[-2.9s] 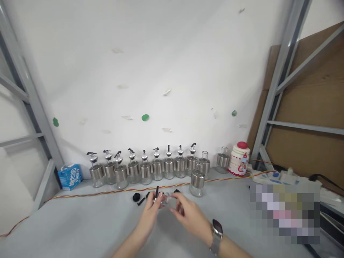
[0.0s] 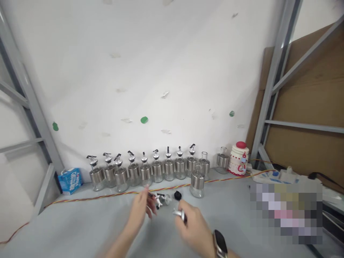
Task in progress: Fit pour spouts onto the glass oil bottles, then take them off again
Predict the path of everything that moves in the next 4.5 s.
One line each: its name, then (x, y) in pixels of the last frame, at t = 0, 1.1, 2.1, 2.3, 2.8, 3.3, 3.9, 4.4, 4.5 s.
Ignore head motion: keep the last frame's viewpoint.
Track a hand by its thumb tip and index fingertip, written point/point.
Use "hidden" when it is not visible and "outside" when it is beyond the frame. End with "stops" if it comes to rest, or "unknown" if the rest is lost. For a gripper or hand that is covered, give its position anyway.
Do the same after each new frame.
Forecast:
glass oil bottle with steel sleeve: (197, 183) (197, 179) (214, 165) (210, 162) stops
glass oil bottle with steel sleeve: (191, 166) (191, 166) (191, 166) (191, 166) (191, 166) (191, 166) (190, 166) (174, 204) (170, 214)
silver pour spout: (192, 150) (192, 150) (192, 150) (192, 150) (192, 150) (192, 150) (191, 154) (175, 180) (168, 191)
left hand: (152, 184)/(159, 200) (155, 196)/(152, 207) (155, 198)/(154, 205) (156, 198)/(154, 206) (156, 199)/(155, 206) (157, 200)/(155, 208) (157, 200)/(156, 207) (152, 191)/(159, 189) (151, 191)/(160, 187)
right hand: (180, 214)/(177, 215) (193, 181)/(206, 169) (212, 166)/(217, 162) (216, 165)/(218, 164) (200, 165)/(208, 160) (191, 166)/(196, 158) (187, 165)/(193, 158) (172, 209)/(175, 189) (167, 222)/(168, 197)

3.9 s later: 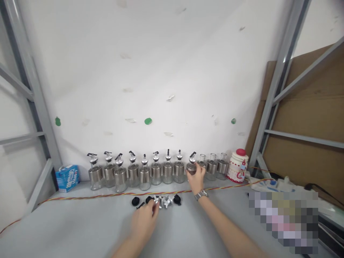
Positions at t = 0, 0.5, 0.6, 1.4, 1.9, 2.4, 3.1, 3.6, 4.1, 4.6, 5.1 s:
glass oil bottle with steel sleeve: (191, 171) (176, 208) (172, 218) (163, 229) (178, 207) (168, 237) (175, 208) (197, 185) stops
silver pour spout: (192, 158) (179, 183) (171, 194) (162, 204) (167, 188) (152, 207) (143, 200) (159, 200) (171, 208) (171, 213) (169, 215)
left hand: (158, 203)/(155, 211) (155, 193)/(160, 192) (153, 194)/(162, 190) (162, 199)/(168, 205) (160, 197)/(161, 186) (161, 197)/(165, 197) (153, 191)/(152, 193) (167, 199)/(162, 204) (174, 218)/(168, 197) (168, 210)/(167, 217) (164, 209)/(166, 214)
right hand: (188, 169)/(194, 162) (174, 213)/(177, 193) (169, 226)/(170, 201) (155, 257)/(154, 207) (179, 220)/(176, 201) (175, 257)/(170, 252) (182, 207)/(172, 199) (190, 186)/(197, 178) (179, 204)/(177, 205) (172, 205)/(172, 215) (171, 205)/(171, 218)

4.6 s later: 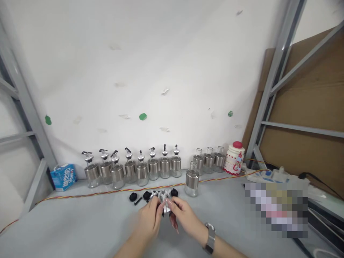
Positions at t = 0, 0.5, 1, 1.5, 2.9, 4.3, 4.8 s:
silver pour spout: (167, 207) (165, 209) (162, 209) (161, 213) (166, 200) (139, 193) (156, 199)
black spout stopper: hidden hidden hidden (157, 214) (143, 205) stops
left hand: (164, 205)/(163, 211) (160, 203)/(163, 208) (158, 196)/(162, 216) (160, 198)/(161, 220) (166, 203)/(169, 202) (141, 183)/(144, 200) (163, 201)/(160, 199)
right hand: (168, 199)/(169, 209) (167, 200)/(167, 212) (167, 206)/(170, 215) (166, 220)/(169, 224) (176, 190)/(172, 202) (167, 207)/(173, 215) (176, 197)/(173, 192)

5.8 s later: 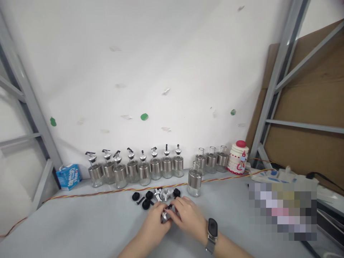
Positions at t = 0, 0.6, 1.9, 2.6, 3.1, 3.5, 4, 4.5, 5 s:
glass oil bottle with steel sleeve: (195, 181) (195, 181) (195, 181) (193, 179) (189, 163) stops
glass oil bottle with steel sleeve: (178, 166) (178, 166) (178, 166) (178, 166) (178, 166) (178, 166) (178, 166) (177, 164) (177, 175)
silver pour spout: (166, 214) (167, 211) (160, 201) (155, 201) hidden hidden hidden hidden hidden
silver pour spout: (178, 150) (178, 150) (178, 150) (178, 150) (178, 150) (178, 150) (178, 150) (178, 150) (188, 160)
black spout flip lever: hidden (172, 206) (180, 196) (182, 198) (182, 198) (182, 198) (182, 198) (182, 198) hidden
left hand: (168, 218)/(171, 211) (166, 218)/(168, 197) (162, 203)/(159, 194) (157, 204)/(150, 191) (155, 203)/(151, 192) (156, 202)/(151, 191) (155, 201)/(151, 192) (156, 200)/(152, 192) (165, 201)/(154, 182)
right hand: (169, 209)/(171, 209) (170, 207)/(172, 209) (180, 192)/(180, 199) (189, 179)/(198, 168) (188, 164)/(193, 155) (193, 170)/(197, 166) (186, 171)/(185, 165) (176, 164)/(181, 155) (173, 179)/(179, 168)

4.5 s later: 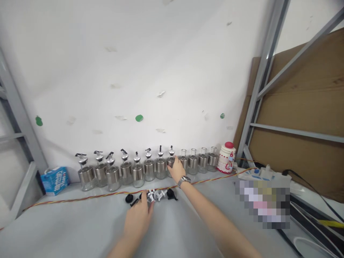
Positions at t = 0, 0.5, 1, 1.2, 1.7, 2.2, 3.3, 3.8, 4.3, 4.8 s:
glass oil bottle with steel sleeve: (171, 165) (171, 175) (157, 200) (159, 202) (164, 211) (168, 217) (168, 216) (164, 224) (167, 221) (160, 208)
silver pour spout: (171, 152) (182, 161) (181, 187) (184, 189) (178, 182) (182, 184) (184, 185) (189, 189) (186, 186) (179, 188)
left hand: (150, 201)/(146, 193) (159, 202)/(148, 183) (148, 208)/(155, 189) (151, 211)/(159, 191) (164, 223)/(164, 206) (173, 232)/(169, 211) (172, 233)/(169, 215) (156, 228)/(173, 242) (166, 237)/(171, 215) (162, 215)/(166, 201)
right hand: (170, 165)/(174, 156) (167, 179)/(173, 168) (170, 186)/(171, 190) (175, 184)/(176, 194) (174, 182)/(176, 190) (180, 182)/(174, 186) (174, 184)/(180, 188) (182, 197)/(182, 188) (180, 182)/(181, 187) (172, 193)/(174, 188)

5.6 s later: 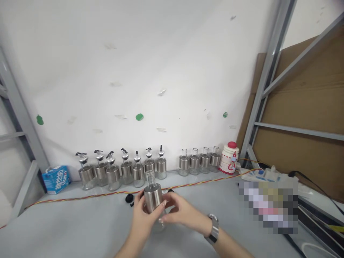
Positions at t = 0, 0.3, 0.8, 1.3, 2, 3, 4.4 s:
glass oil bottle with steel sleeve: (154, 200) (162, 203) (174, 170) (173, 166) stops
silver pour spout: (158, 190) (150, 190) (149, 187) (150, 191) (158, 201) (165, 211) (168, 202)
left hand: (163, 201)/(156, 195) (157, 197)/(156, 192) (149, 189)/(151, 183) (149, 190)/(151, 186) (160, 201)/(162, 197) (162, 208)/(162, 211) (146, 191)/(144, 193)
right hand: (163, 222)/(161, 200) (159, 222)/(158, 197) (170, 175)/(176, 171) (172, 171)/(176, 175) (167, 195)/(167, 207) (164, 202)/(168, 217) (170, 189)/(164, 199)

